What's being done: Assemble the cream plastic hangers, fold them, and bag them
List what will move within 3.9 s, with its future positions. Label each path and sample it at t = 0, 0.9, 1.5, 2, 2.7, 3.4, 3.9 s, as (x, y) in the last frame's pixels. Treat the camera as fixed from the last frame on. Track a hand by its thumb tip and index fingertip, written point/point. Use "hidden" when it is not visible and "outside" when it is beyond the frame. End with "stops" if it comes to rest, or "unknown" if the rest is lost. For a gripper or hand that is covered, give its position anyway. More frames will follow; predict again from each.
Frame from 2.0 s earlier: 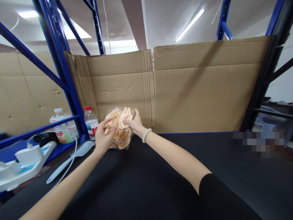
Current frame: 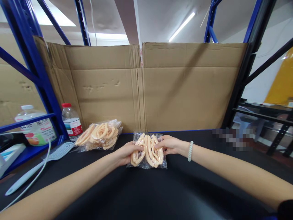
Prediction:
clear bag of folded cream hangers: (147, 151) (144, 145) (151, 159) (147, 159) (150, 159) (151, 154) (157, 149)
left hand: (147, 150)/(148, 146) (133, 155)/(144, 144) (144, 170)/(149, 152) (131, 149)/(127, 156) (138, 146)/(135, 151) (140, 136)/(138, 140) (150, 127)/(147, 132)
right hand: (154, 150)/(153, 145) (146, 143)/(146, 131) (172, 144)/(163, 139) (173, 155)/(165, 159) (170, 158)/(163, 149) (170, 154)/(162, 147) (171, 150)/(164, 143)

